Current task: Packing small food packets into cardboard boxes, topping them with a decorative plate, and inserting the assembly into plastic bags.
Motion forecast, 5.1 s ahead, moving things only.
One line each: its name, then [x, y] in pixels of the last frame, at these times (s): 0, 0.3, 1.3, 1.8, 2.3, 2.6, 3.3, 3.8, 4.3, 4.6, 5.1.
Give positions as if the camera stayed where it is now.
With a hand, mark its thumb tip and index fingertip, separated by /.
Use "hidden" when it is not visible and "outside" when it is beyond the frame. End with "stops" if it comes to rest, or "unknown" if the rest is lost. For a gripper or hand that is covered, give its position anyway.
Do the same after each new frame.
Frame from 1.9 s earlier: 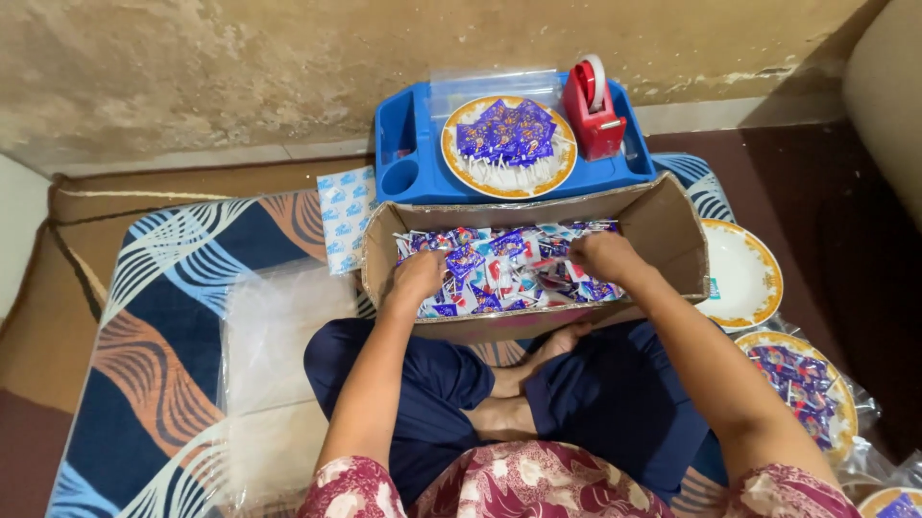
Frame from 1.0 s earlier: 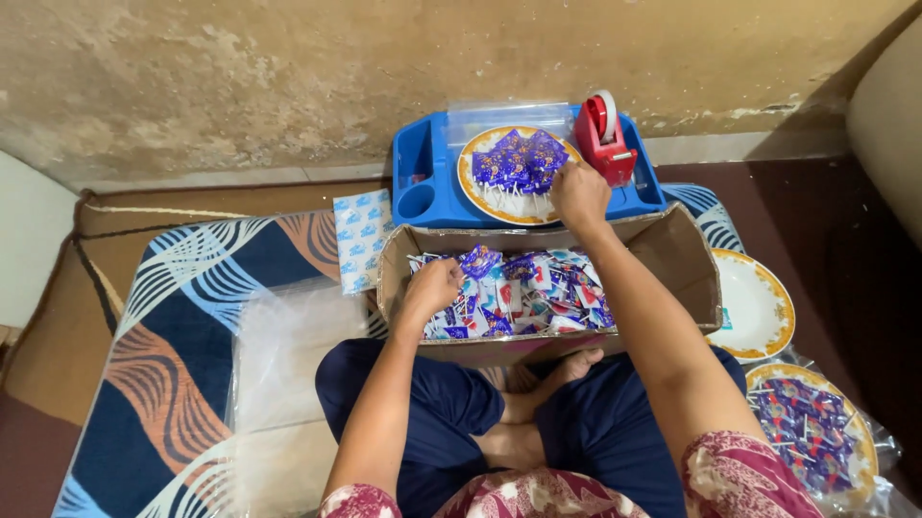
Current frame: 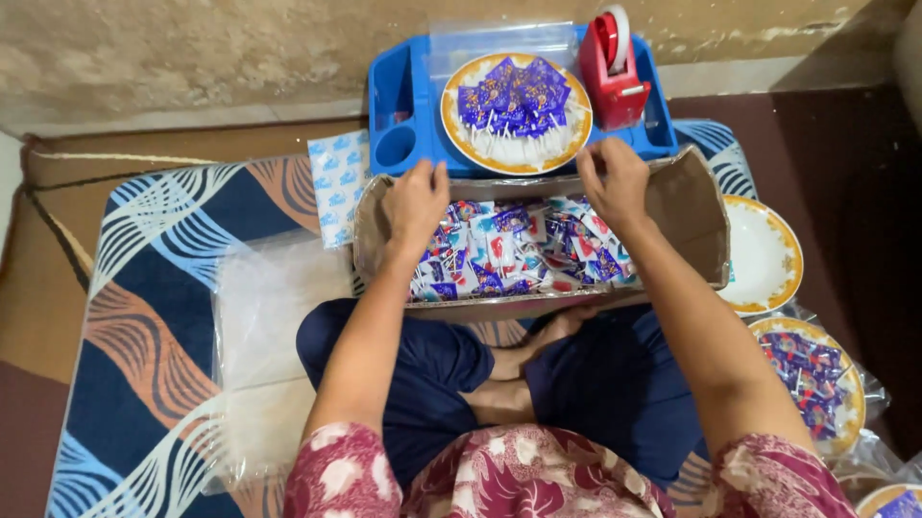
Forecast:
purple-wrapped lollipop: hidden hidden hidden hidden hidden hidden [474, 251] [473, 187] [498, 142] [497, 126] hidden
purple-wrapped lollipop: hidden hidden hidden hidden hidden hidden [515, 230] [518, 135] [525, 112] [528, 114] hidden
left hand: [443, 168]/[435, 185] [462, 235]/[468, 237] [474, 243]/[478, 241] [455, 224]/[455, 214] [476, 255]/[485, 251] [452, 238]/[463, 238] [450, 273]/[448, 263] [441, 212]/[445, 218] [491, 170]/[488, 176] [483, 131]/[470, 128] [455, 230]/[456, 233]
right hand: [581, 151]/[585, 157] [544, 239]/[542, 237] [540, 234]/[540, 226] [546, 238]/[547, 233] [550, 247]/[546, 243] [547, 246]/[543, 242] [540, 246]/[534, 241] [537, 160]/[542, 155] [546, 126]/[543, 126] [548, 125]/[549, 117] [573, 182]/[576, 186]

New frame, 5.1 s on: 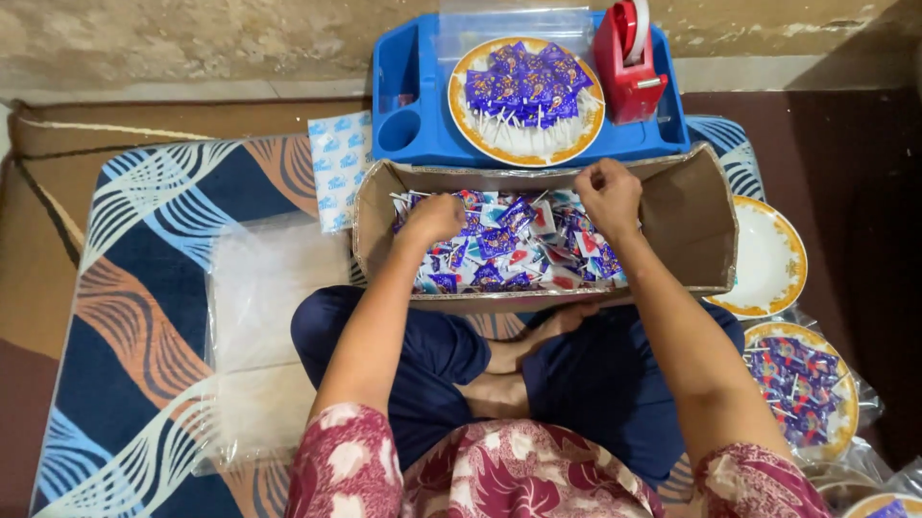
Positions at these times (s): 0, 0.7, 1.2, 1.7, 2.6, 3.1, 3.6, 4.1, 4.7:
purple-wrapped lollipop with red candy: hidden hidden hidden [463, 198] [533, 120] hidden hidden hidden hidden
purple-wrapped lollipop: hidden hidden [524, 218] [539, 199] [555, 94] hidden hidden hidden hidden
left hand: [459, 219]/[459, 221] [461, 234]/[459, 215] [472, 251]/[470, 245] [449, 226]/[447, 225] [516, 152]/[512, 146] [472, 126]/[458, 128] [461, 239]/[466, 241] [455, 305]/[461, 270] [454, 229]/[457, 205]
right hand: [583, 175]/[585, 179] [560, 230]/[556, 230] [555, 227]/[554, 227] [571, 221]/[567, 219] [576, 116]/[575, 114] [573, 132]/[575, 128] [530, 250]/[520, 250] [534, 280]/[520, 256] [543, 207]/[551, 202]

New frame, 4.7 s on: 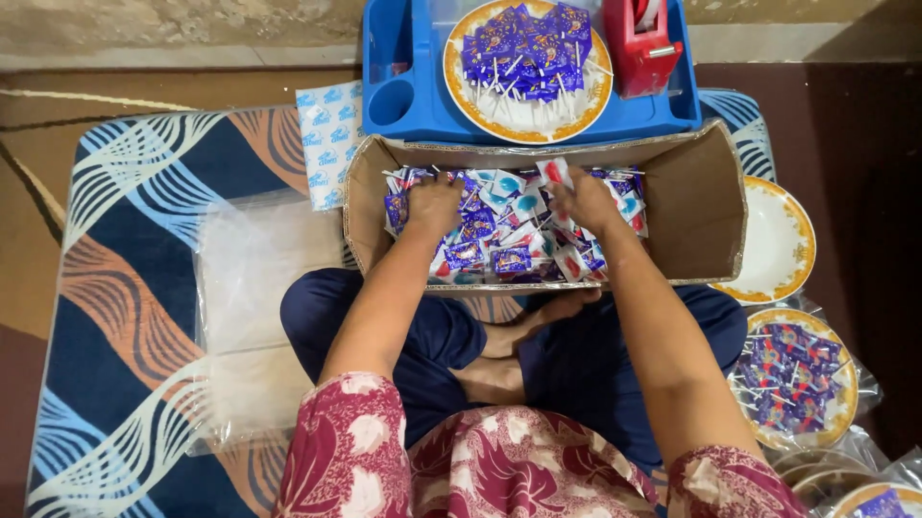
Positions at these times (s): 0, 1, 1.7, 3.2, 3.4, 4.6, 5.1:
left hand: [452, 212]/[456, 186] [470, 191]/[466, 188] [422, 210]/[422, 211] [483, 94]/[484, 69] [501, 104]/[504, 90] [448, 69]/[447, 50] [457, 69]/[443, 33]
right hand: [547, 191]/[556, 184] [563, 220]/[563, 218] [549, 222]/[546, 220] [563, 81]/[579, 80] [551, 91]/[557, 87] [508, 64]/[519, 32] [475, 65]/[476, 38]

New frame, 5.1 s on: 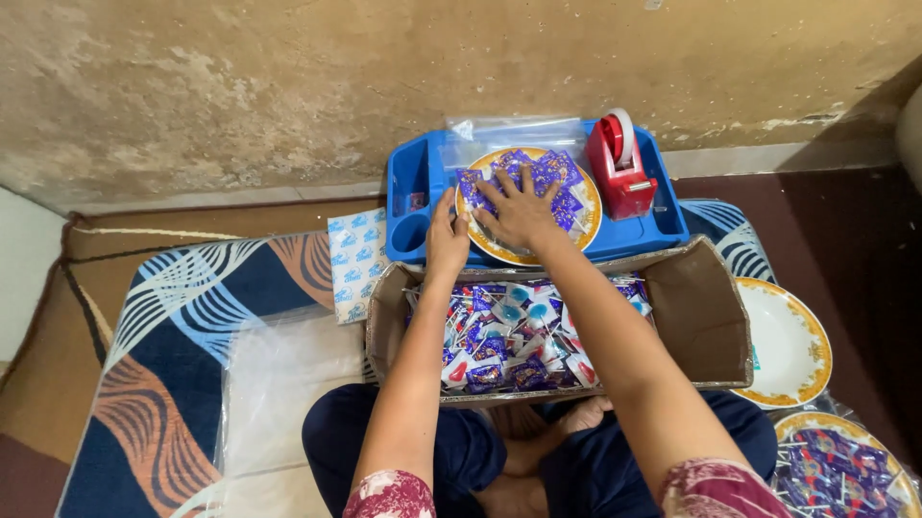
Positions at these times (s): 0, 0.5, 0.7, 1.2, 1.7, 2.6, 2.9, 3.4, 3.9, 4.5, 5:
orange-rimmed plate of purple lollipops: [529, 204] [529, 204] [525, 207] [526, 206] [524, 207] [520, 230] [528, 244] [526, 251] [527, 250] [528, 252] [535, 256]
clear plastic bag: [514, 140] [514, 140] [514, 140] [514, 140] [511, 146] [510, 180] [516, 207] [519, 218] [521, 222] [525, 230] [530, 237]
left hand: [463, 217]/[450, 188] [470, 219]/[457, 187] [466, 217]/[444, 178] [464, 208]/[461, 188] [467, 208]/[464, 194] [454, 232]/[455, 232] [463, 270]/[463, 265] [457, 274]/[458, 273] [473, 272]/[443, 254] [470, 271]/[453, 251] [460, 269]/[463, 262]
right hand: [479, 212]/[479, 189] [495, 203]/[503, 181] [585, 198]/[581, 181] [581, 212]/[584, 197] [579, 214]/[587, 194] [580, 242]/[588, 238] [586, 270]/[597, 266] [590, 271]/[589, 276] [565, 285]/[583, 284] [598, 301]/[589, 302] [575, 296]/[589, 275]

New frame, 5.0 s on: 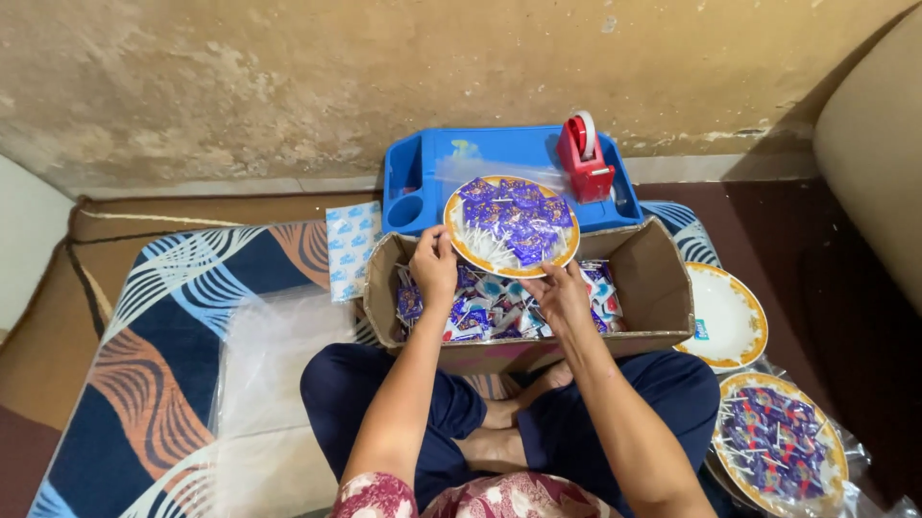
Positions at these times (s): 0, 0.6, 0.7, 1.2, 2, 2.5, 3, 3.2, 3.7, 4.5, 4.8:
orange-rimmed plate of purple lollipops: [511, 226] [513, 192] [508, 196] [512, 193] [498, 195] [498, 195] [503, 199] [501, 210] stops
clear plastic bag: [507, 213] [511, 192] [507, 196] [513, 218] [502, 238] [505, 246] [502, 243] [501, 241] [505, 249] [498, 239] [498, 222]
left hand: [446, 236]/[449, 230] [460, 243]/[435, 217] [450, 243]/[435, 215] [466, 274]/[479, 257] [434, 309]/[447, 306] [446, 256]/[414, 242] [474, 257]/[462, 237] [467, 261]/[457, 244] [465, 255]/[467, 251] [442, 273]/[449, 271] [440, 266]/[450, 263]
right hand: [546, 263]/[559, 247] [544, 239]/[563, 217] [542, 240]/[560, 219] [530, 225]/[556, 210] [522, 265]/[537, 246] [621, 253]/[619, 250] [508, 248]/[562, 196] [518, 234]/[572, 202] [555, 255]/[563, 246] [558, 273]/[555, 269] [564, 257]/[559, 260]

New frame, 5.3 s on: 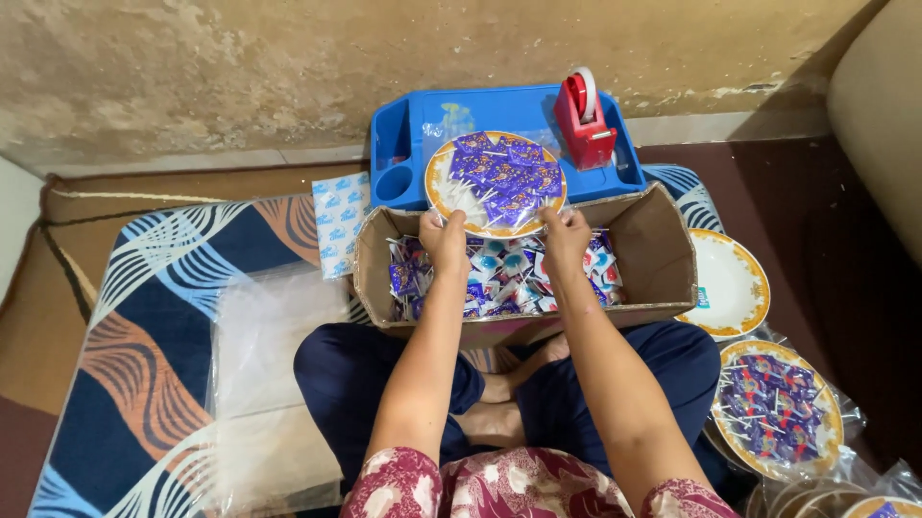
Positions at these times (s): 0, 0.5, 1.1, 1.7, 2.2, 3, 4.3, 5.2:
orange-rimmed plate of purple lollipops: [496, 184] [512, 202] [553, 230] [696, 281] [894, 404] outside outside outside
clear plastic bag: [494, 181] [506, 195] [536, 222] [639, 266] [847, 389] outside outside outside
left hand: [467, 206]/[449, 219] [479, 248]/[444, 218] [476, 230]/[487, 224] [554, 229]/[576, 229] [734, 317]/[756, 323] [820, 471]/[816, 441] [749, 324]/[750, 306] [663, 288]/[641, 261]
right hand: [545, 208]/[559, 220] [565, 214]/[553, 207] [605, 240]/[592, 231] [719, 300]/[687, 279] [915, 475]/[913, 438] outside [886, 390]/[888, 366] [670, 296]/[672, 285]

